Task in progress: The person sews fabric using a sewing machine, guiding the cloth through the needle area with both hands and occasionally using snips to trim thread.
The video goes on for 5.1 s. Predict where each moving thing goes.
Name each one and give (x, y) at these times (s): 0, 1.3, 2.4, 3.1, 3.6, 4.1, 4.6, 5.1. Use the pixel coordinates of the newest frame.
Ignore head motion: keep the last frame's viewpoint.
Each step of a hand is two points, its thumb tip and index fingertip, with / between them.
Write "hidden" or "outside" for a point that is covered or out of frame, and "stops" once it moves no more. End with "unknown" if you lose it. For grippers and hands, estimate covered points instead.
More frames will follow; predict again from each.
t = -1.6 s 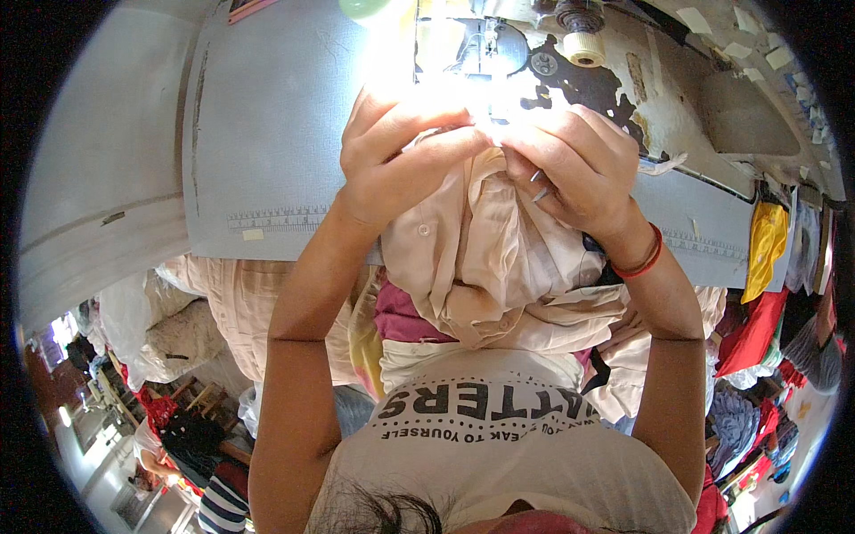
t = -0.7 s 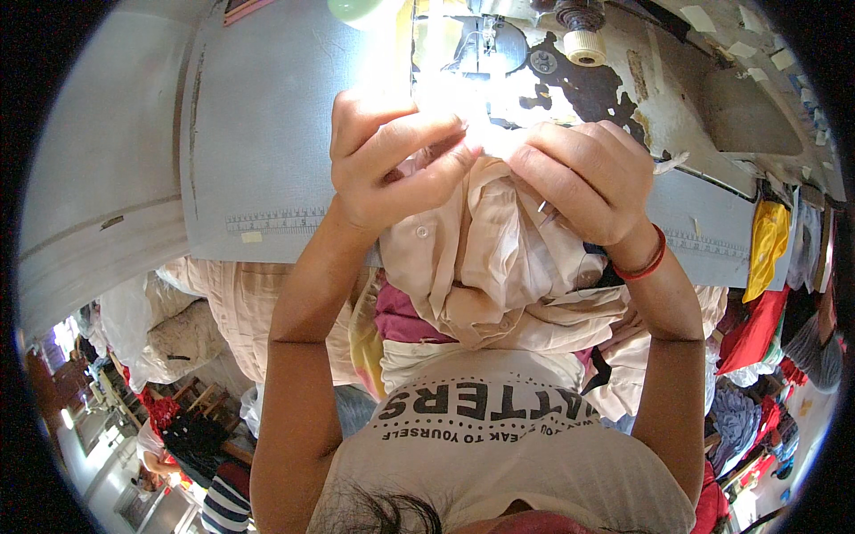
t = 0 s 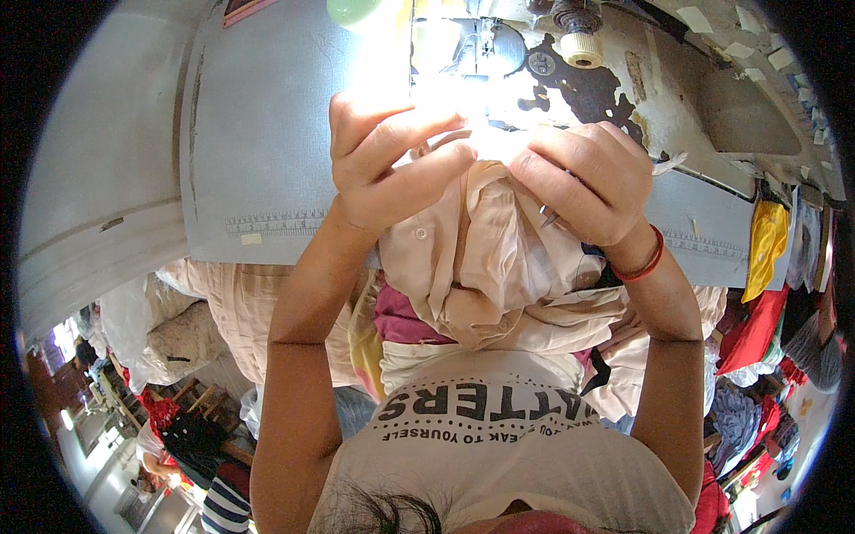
pale peach buttoned shirt: (484, 243) (487, 226) (489, 228) (489, 228) stops
red thread snips with black strap: (548, 210) (681, 114) stops
left hand: (470, 155)/(474, 160) (435, 97)/(414, 61) (456, 101)/(454, 87) (460, 108)/(459, 95) (472, 109)/(466, 96) (463, 103)/(464, 94) (462, 103)/(464, 96) (455, 102)/(456, 103)
right hand: (523, 176)/(522, 162) (499, 106)/(502, 115) (484, 100)/(482, 98) (480, 101)/(478, 99) (488, 102)/(482, 103) (485, 106)/(486, 105) (491, 103)/(484, 101) (489, 106)/(482, 109)

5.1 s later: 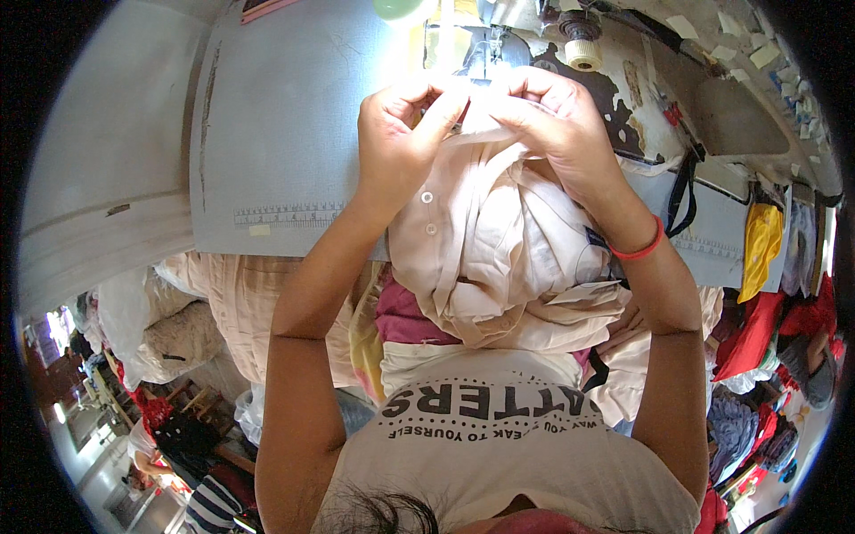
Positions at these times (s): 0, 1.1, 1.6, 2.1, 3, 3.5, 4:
left hand: (465, 103)/(466, 104) (432, 76)/(449, 82) (420, 70)/(442, 73) (460, 93)/(464, 89) (463, 108)/(461, 102) (481, 108)/(470, 97) (477, 107)/(469, 97)
right hand: (497, 107)/(490, 110) (530, 91)/(503, 82) (544, 99)/(521, 72) (509, 99)/(503, 79) (498, 96)/(493, 102) (498, 100)/(495, 105) (501, 102)/(508, 93)

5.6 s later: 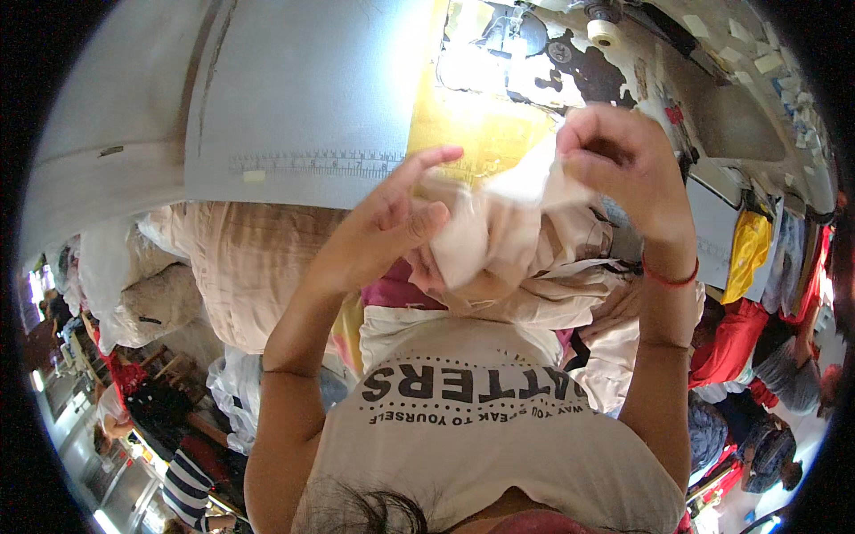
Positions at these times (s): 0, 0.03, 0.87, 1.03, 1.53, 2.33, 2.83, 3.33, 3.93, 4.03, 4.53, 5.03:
pale peach buttoned shirt: (508, 234) (515, 245) outside outside (516, 216) (491, 193) (491, 192) (494, 192) (497, 196) (497, 195) (494, 189) (492, 198)
right hand: (567, 156)/(565, 154) (577, 181)/(575, 177) unknown

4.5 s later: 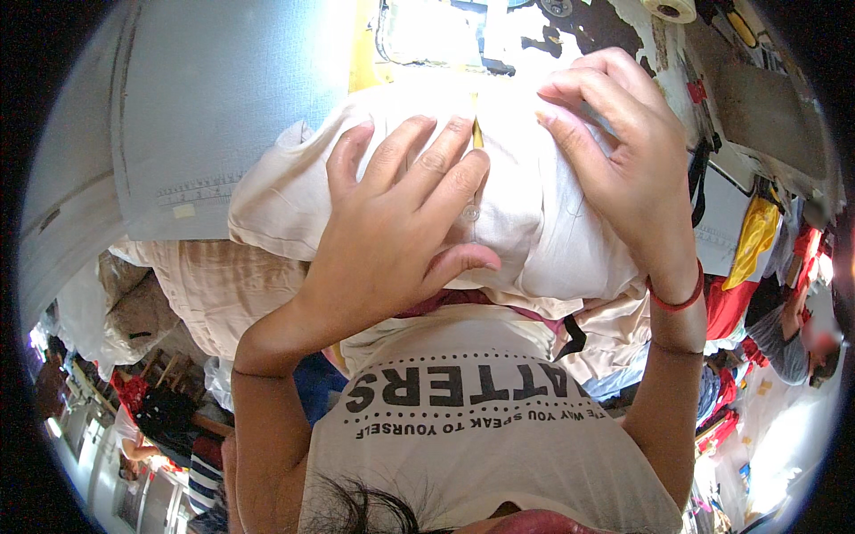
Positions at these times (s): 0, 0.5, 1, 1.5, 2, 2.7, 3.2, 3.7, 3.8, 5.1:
pale peach buttoned shirt: (470, 200) (468, 213) (473, 214) (474, 211) (472, 210) (471, 172) (461, 163) (462, 154) stops
left hand: (494, 261)/(469, 159) (468, 118)/(461, 82) (491, 112)/(481, 89) (480, 109)/(477, 99) (483, 107)/(478, 95) (444, 83)/(454, 60) (471, 7)/outside outside (483, 64)/(491, 23) (500, 108)/(477, 53)
right hand: (565, 116)/(565, 92) (517, 106)/(530, 90) (529, 111)/(540, 102) (529, 114)/(531, 93) (514, 102)/(516, 94) (509, 29)/(507, 27) (531, 28)/(530, 31) (506, 1)/outside outside outside

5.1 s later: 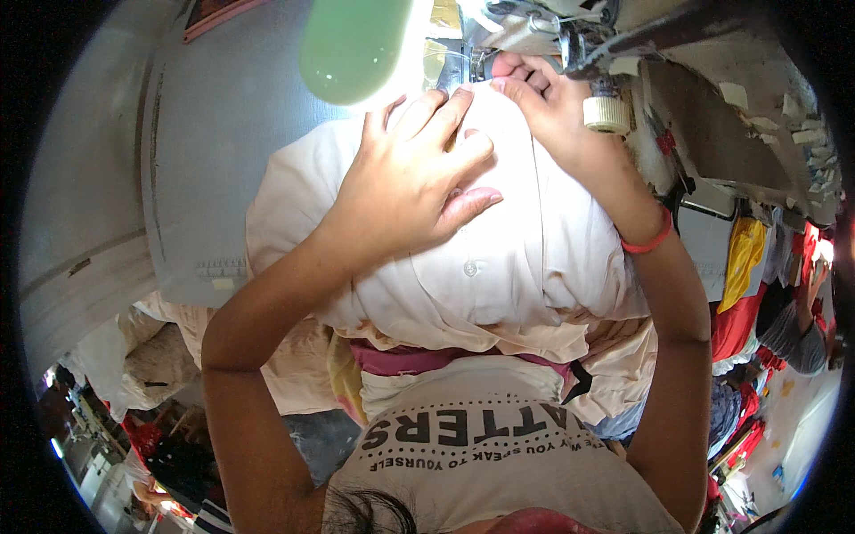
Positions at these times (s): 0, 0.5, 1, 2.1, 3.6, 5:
pale peach buttoned shirt: (468, 240) (465, 235) (465, 238) (466, 242) (464, 241) (456, 227)
left hand: (491, 198)/(468, 151) (464, 101)/(448, 82) (471, 108)/(462, 97) (474, 108)/(466, 100) (481, 182)/(479, 143) (478, 137)/(476, 110)
right hand: (499, 83)/(496, 75) (510, 93)/(497, 84) (496, 111)/(499, 90) (497, 110)/(502, 108) (479, 92)/(493, 84) (491, 68)/(493, 66)

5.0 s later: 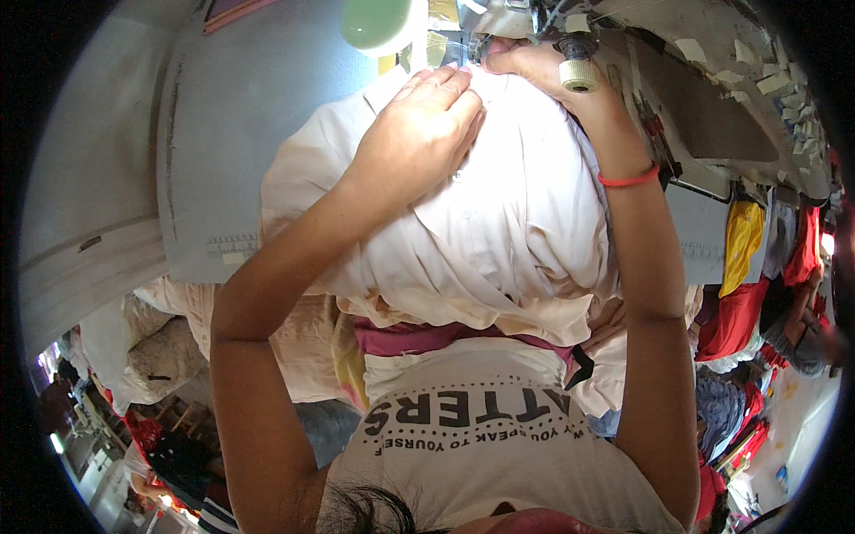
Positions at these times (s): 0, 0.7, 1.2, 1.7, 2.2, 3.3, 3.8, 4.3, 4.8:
left hand: (476, 118)/(473, 94) (473, 115)/(476, 94) (473, 115)/(474, 91) (475, 113)/(474, 93) (476, 118)/(480, 93) (478, 120)/(480, 98) (475, 131)/(481, 103) (481, 132)/(478, 111) (480, 87)/(448, 72)
right hand: (489, 60)/(491, 59) (511, 9)/(508, 16) (488, 58)/(493, 50) (486, 60)/(491, 50) (483, 62)/(490, 50) (729, 180)/(754, 182) (730, 183)/(734, 184) (737, 192)/(756, 192) unknown

